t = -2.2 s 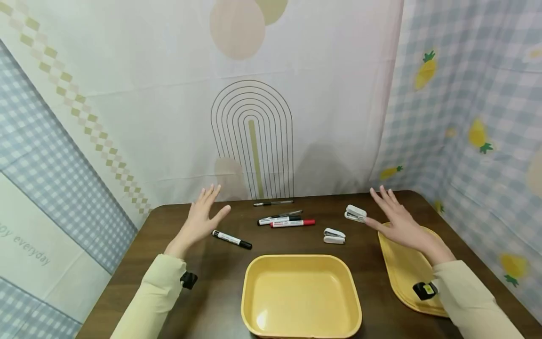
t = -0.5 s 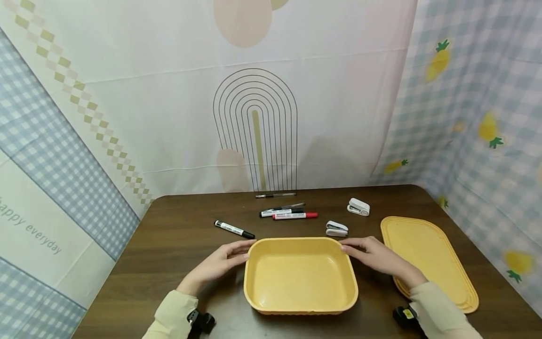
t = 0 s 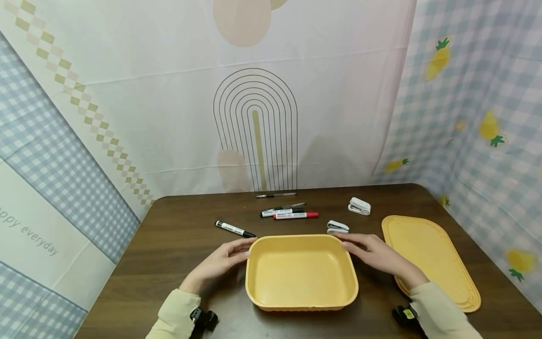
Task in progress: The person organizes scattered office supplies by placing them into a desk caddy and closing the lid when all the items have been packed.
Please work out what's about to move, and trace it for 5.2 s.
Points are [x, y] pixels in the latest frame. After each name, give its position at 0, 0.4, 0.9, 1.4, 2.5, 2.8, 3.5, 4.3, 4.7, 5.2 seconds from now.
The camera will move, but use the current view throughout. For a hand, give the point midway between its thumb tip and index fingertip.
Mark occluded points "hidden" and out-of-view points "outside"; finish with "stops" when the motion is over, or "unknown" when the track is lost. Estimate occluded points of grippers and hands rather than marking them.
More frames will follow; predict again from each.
white marker with black cap: [235, 229] [235, 229] [235, 229] [235, 229] [235, 229] [237, 231] [238, 230] [238, 227] [236, 216] [235, 205]
left hand: [256, 246] [256, 246] [256, 247] [243, 226] [238, 219] [238, 227] [234, 231] [233, 229] [231, 219] [231, 209]
right hand: [341, 239] [346, 257] [348, 264] stops

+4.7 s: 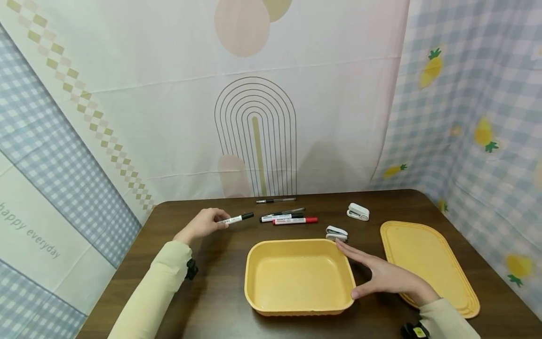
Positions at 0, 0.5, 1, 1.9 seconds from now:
white marker with black cap: [235, 219] [234, 209] [235, 193] [259, 170]
left hand: [231, 223] [230, 213] [230, 197] [253, 178]

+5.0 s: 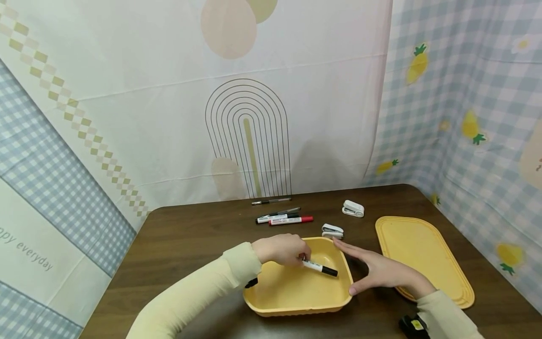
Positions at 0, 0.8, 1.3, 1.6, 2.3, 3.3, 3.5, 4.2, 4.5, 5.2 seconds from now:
left hand: [306, 264] [306, 269] [305, 268] [306, 266] [319, 232] [285, 170] [278, 166] [262, 178] [263, 186] [262, 200]

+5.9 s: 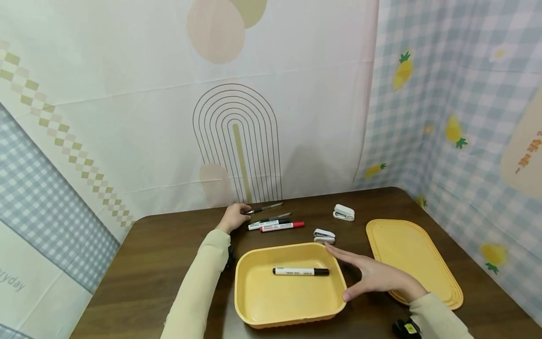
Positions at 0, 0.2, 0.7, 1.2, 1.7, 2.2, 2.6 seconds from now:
clear pen with black grip: [263, 208] [266, 208] [268, 211] [270, 210] [270, 182] [272, 159] [275, 153]
left hand: [252, 213] [255, 214] [258, 216] [257, 213] [255, 186] [255, 164] [256, 158]

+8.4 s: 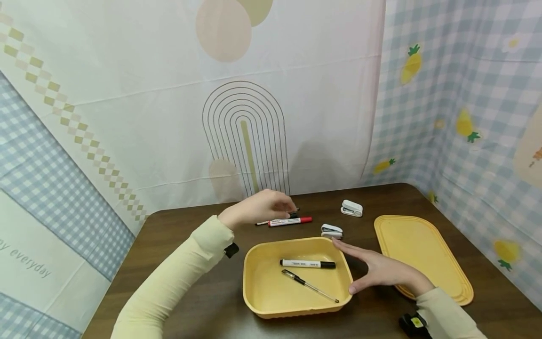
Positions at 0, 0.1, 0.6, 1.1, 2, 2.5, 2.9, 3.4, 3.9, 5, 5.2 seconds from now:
white marker with black cap: [277, 218] [277, 218] [277, 218] [277, 218] [276, 218] [277, 217] [276, 218] [273, 209] [271, 193] [272, 175] [274, 177]
left hand: [294, 214] [293, 209] [280, 195] [271, 195] [271, 217] [271, 222] [271, 222] [265, 212] [261, 197] [257, 182] [259, 184]

